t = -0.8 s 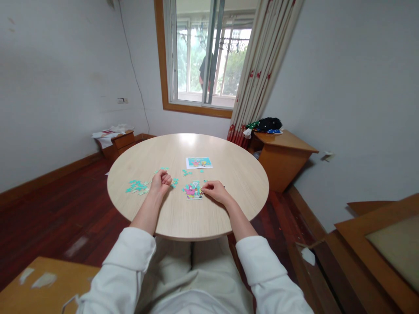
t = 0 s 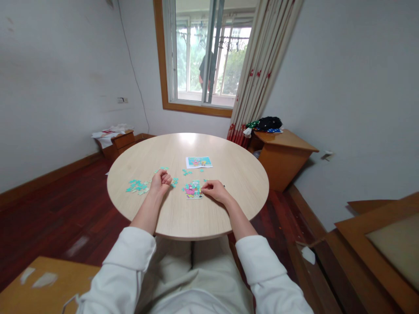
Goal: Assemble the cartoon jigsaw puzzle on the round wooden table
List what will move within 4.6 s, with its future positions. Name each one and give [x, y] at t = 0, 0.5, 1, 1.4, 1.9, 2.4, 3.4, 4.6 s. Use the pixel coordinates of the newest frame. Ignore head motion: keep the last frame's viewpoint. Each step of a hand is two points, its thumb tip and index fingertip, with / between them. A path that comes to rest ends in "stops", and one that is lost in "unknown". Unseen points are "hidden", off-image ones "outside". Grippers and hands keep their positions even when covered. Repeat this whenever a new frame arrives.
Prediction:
right hand: [201, 191]/[202, 192] [201, 191]/[202, 192] [200, 192]/[203, 192] [201, 188]/[205, 190] [205, 180]/[211, 184] [206, 180]/[211, 183] [228, 170]/[229, 176] [220, 186]/[221, 187]

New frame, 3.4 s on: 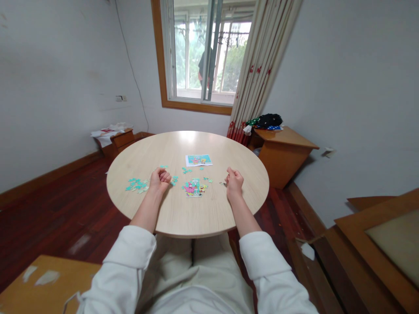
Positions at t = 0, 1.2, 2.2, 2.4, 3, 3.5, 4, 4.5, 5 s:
dark-patterned jigsaw piece: [223, 183] [221, 184] [214, 181] [213, 181] [208, 182] [206, 185] [203, 190] [202, 190] [203, 193]
right hand: [228, 167]/[229, 173] [221, 183]/[221, 184] [212, 179]/[214, 178] [212, 179]/[214, 177] [207, 187]/[207, 182] [206, 186]/[206, 188] [203, 190]/[204, 191] [202, 190]/[203, 192] [203, 194]/[204, 196]

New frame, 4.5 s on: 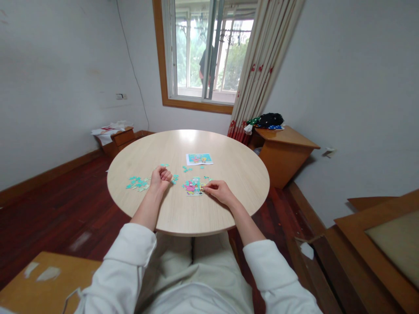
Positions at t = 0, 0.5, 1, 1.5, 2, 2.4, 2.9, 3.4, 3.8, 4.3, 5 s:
left hand: [167, 168]/[158, 174] [166, 168]/[158, 174] [166, 169]/[158, 174] [166, 168]/[157, 174] [166, 168]/[157, 174] [167, 168]/[158, 175] [167, 168]/[158, 174] [167, 168]/[158, 175] [166, 168]/[158, 174] [163, 167]/[157, 173] [175, 174]/[173, 177]
right hand: [203, 189]/[203, 191] [203, 193]/[205, 195] [203, 196]/[205, 196] [203, 196]/[205, 197] [203, 196]/[201, 190] [204, 194]/[201, 190] [208, 192]/[203, 193] [210, 191]/[205, 195] [217, 183]/[211, 183] [219, 182]/[214, 180] [218, 181]/[214, 179]

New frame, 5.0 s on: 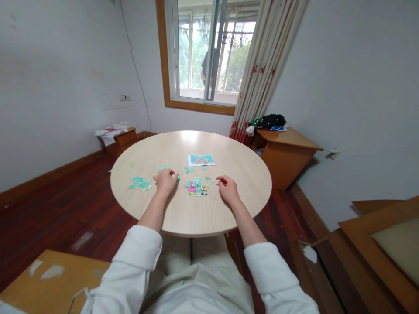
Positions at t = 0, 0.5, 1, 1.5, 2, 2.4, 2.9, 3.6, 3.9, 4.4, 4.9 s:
turquoise jigsaw piece: [178, 178] [178, 178] [178, 178] [178, 178] [180, 177] [181, 177] [183, 174] [185, 173] stops
turquoise jigsaw piece: [208, 178] [208, 178] [208, 178] [208, 178] [207, 178] [207, 178] [207, 178] [209, 175] [212, 173] stops
left hand: [177, 175]/[175, 177] [180, 180]/[176, 182] [180, 180]/[176, 182] [180, 180]/[177, 181] [180, 180]/[178, 180] [180, 179]/[180, 178] [183, 176]/[181, 175] [187, 176]/[184, 173] stops
right hand: [220, 182]/[216, 180] [219, 182]/[216, 180] [219, 182]/[215, 180] [213, 181]/[211, 179] [208, 179]/[209, 179] [208, 179]/[209, 179] [209, 179]/[208, 179] [210, 178]/[208, 175] [213, 174]/[212, 174] [214, 170]/[215, 173] [213, 170]/[215, 175]

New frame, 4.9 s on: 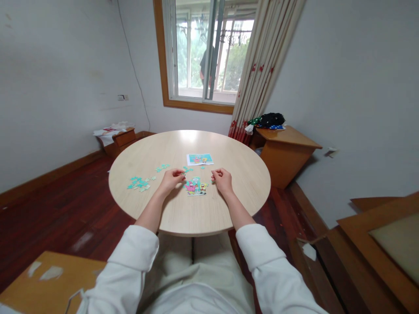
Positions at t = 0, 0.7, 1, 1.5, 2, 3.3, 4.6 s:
turquoise jigsaw piece: [213, 172] [213, 171] [213, 172] [213, 174] [208, 178] [205, 182] [205, 182]
right hand: [211, 169]/[214, 174] [213, 170]/[213, 169] [213, 170]/[214, 171] [213, 171]/[211, 171] [207, 177]/[207, 176] [205, 185]/[205, 185] [205, 185]/[205, 186]

